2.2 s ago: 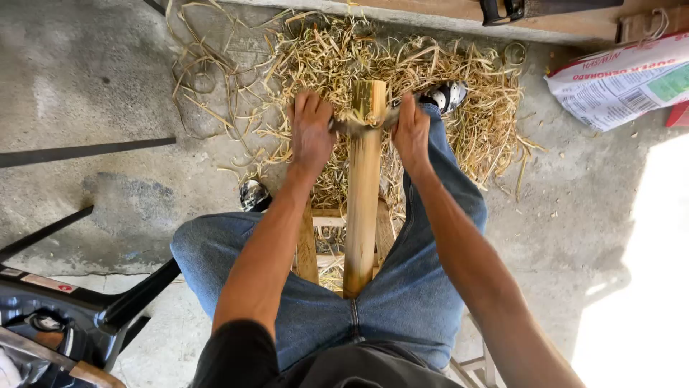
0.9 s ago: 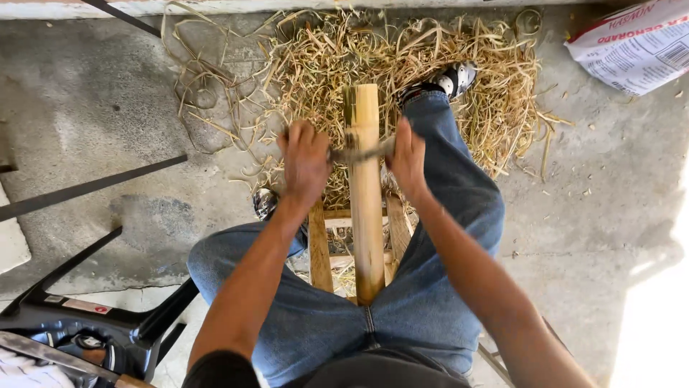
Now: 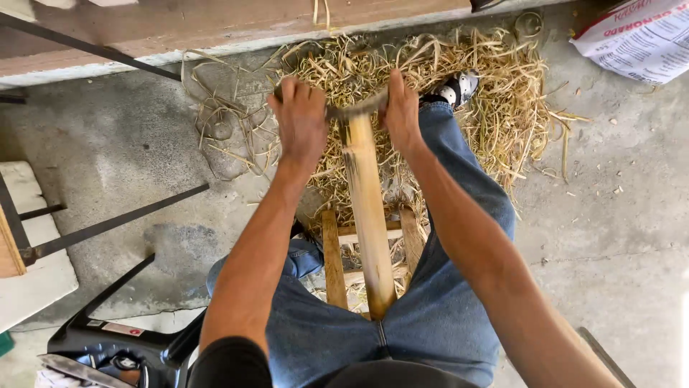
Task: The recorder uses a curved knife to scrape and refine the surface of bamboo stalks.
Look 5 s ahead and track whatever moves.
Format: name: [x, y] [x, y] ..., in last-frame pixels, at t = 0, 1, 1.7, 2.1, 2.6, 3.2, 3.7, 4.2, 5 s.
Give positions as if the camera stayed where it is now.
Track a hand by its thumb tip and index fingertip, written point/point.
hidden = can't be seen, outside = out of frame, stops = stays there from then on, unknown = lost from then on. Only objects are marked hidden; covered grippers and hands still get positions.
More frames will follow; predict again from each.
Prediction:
curved knife: [344, 112] [347, 127] [350, 181] [344, 154] [340, 138] [322, 89] [271, 157] [360, 242] [352, 214]
left hand: [317, 105]/[320, 104] [322, 114]/[323, 116] [339, 173]/[326, 169] [324, 148]/[320, 149] [323, 144]/[315, 137] [310, 101]/[307, 106] [272, 171]/[268, 181] [339, 245]/[335, 235] [333, 200]/[326, 198]
right hand: [398, 68]/[387, 102] [398, 101]/[384, 125] [397, 144]/[391, 172] [388, 108]/[385, 135] [382, 88]/[383, 118] [377, 68]/[384, 73] [356, 222]/[352, 202] [412, 209]/[405, 233] [402, 180]/[390, 205]

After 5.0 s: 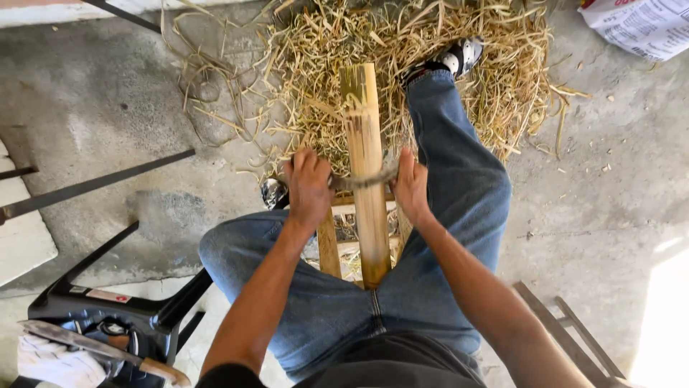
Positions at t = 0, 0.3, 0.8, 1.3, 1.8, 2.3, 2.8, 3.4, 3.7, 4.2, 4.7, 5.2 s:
curved knife: [353, 183] [350, 108] [351, 116] [348, 132] [355, 173] [347, 142] [347, 135] [345, 154] [343, 96] [339, 65] [350, 129] [350, 152]
left hand: [334, 169]/[327, 166] [318, 100]/[322, 97] [320, 111]/[323, 109] [325, 114]/[325, 120] [331, 159]/[331, 159] [322, 128]/[323, 124] [324, 117]/[322, 115] [326, 140]/[323, 143] [322, 93]/[316, 92] [315, 74]/[314, 72] [329, 127]/[320, 127] [338, 148]/[326, 150]
right hand: [406, 149]/[392, 175] [409, 65]/[387, 99] [408, 82]/[399, 113] [407, 107]/[388, 132] [406, 149]/[393, 171] [403, 112]/[390, 139] [401, 100]/[387, 128] [399, 121]/[394, 148] [395, 42]/[385, 79] [393, 7]/[382, 40] [399, 81]/[393, 110] [398, 106]/[392, 131]

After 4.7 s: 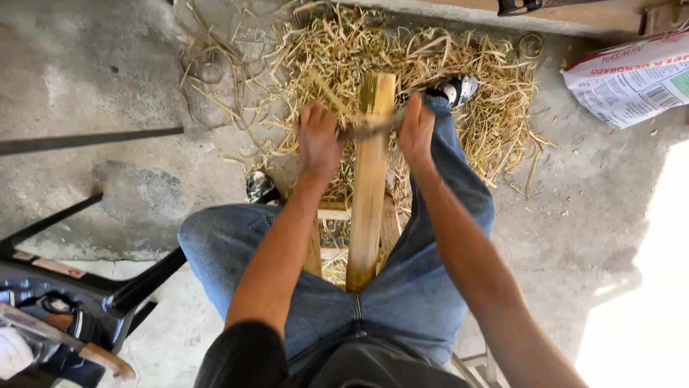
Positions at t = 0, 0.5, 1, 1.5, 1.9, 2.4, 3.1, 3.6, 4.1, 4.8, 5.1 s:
curved knife: [362, 133] [358, 155] [358, 171] [359, 150] [362, 94] [364, 98] [370, 67] [276, 143] [337, 171] [356, 147] [358, 123]
left hand: [342, 128]/[335, 126] [347, 149]/[336, 148] [343, 166]/[336, 166] [344, 146]/[336, 138] [346, 93]/[338, 93] [336, 89]/[338, 89] [344, 57]/[344, 67] [277, 153]/[269, 160] [313, 163]/[307, 169] [328, 137]/[333, 136] [333, 108]/[335, 106]
right hand: [415, 97]/[404, 123] [410, 120]/[399, 142] [403, 142]/[402, 163] [411, 110]/[402, 139] [418, 56]/[404, 86] [421, 68]/[402, 96] [415, 61]/[403, 81] [346, 187]/[371, 173] [397, 176]/[391, 175] [409, 119]/[393, 143] [412, 98]/[396, 122]

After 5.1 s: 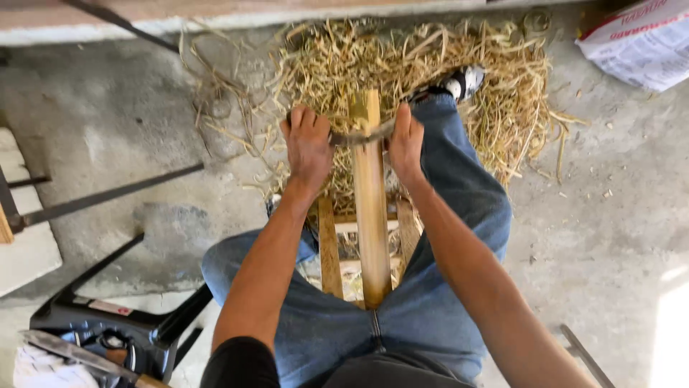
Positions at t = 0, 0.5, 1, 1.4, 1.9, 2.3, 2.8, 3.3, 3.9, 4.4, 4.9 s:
curved knife: [353, 139] [355, 177] [353, 146] [354, 138] [352, 130] [353, 127] [356, 141] [352, 112] [356, 123] [296, 114] [347, 193]
left hand: [325, 129]/[325, 127] [330, 169]/[329, 167] [325, 124]/[328, 126] [332, 138]/[329, 134] [331, 128]/[325, 127] [333, 114]/[328, 121] [346, 137]/[333, 139] [332, 107]/[325, 109] [334, 115]/[328, 117] [287, 130]/[281, 131] [327, 184]/[316, 192]
right hand: [404, 106]/[393, 132] [407, 147]/[387, 174] [406, 110]/[390, 139] [403, 105]/[390, 129] [405, 81]/[398, 110] [403, 76]/[396, 108] [399, 97]/[393, 123] [401, 68]/[398, 100] [408, 85]/[399, 114] [344, 193]/[372, 170] [407, 181]/[397, 184]

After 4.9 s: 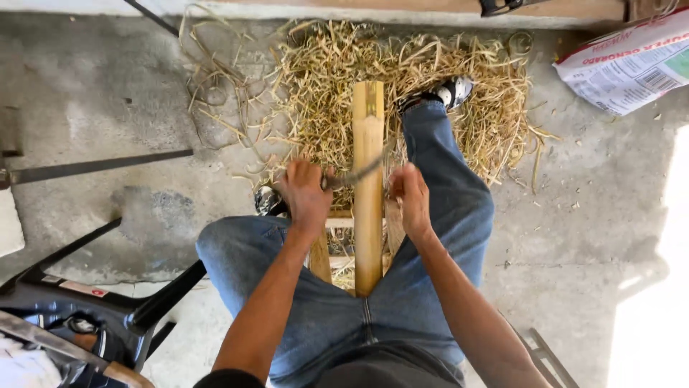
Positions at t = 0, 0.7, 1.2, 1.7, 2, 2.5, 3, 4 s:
curved knife: [349, 178] [359, 168] [362, 159] [366, 131] [368, 133] [369, 134] [365, 121] [360, 115]
left hand: [330, 168]/[319, 173] [343, 169]/[337, 160] [341, 164]/[339, 154] [338, 121]/[341, 118] [336, 128]/[343, 123] [339, 113]/[342, 113] [342, 110]/[342, 109] [339, 108]/[334, 108]
right hand: [406, 171]/[394, 175] [402, 137]/[393, 158] [407, 129]/[403, 155] [413, 100]/[397, 124] [414, 105]/[400, 131] [420, 98]/[410, 124] [414, 92]/[403, 117] [403, 71]/[391, 99]

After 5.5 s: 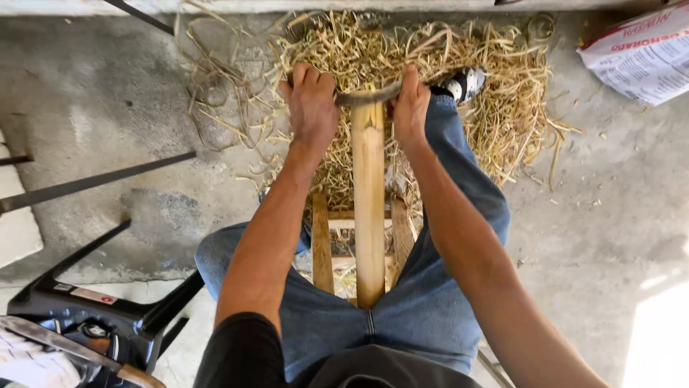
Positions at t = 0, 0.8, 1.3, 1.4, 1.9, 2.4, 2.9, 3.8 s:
curved knife: [357, 98] [354, 85] [353, 79] [320, 75] [314, 163] [328, 152] [329, 172] [317, 172]
left hand: [330, 98]/[330, 93] [321, 71]/[326, 70] [326, 70]/[320, 74] [327, 97]/[310, 109] [314, 185]/[324, 195] [326, 173]/[332, 189] [329, 192]/[337, 207] [307, 203]/[313, 214]
right hand: [412, 69]/[394, 99] [411, 71]/[391, 97] [409, 49]/[391, 74] [421, 52]/[405, 88] [274, 155]/[300, 158] [300, 134]/[322, 155] [302, 157]/[326, 174] [292, 170]/[307, 179]

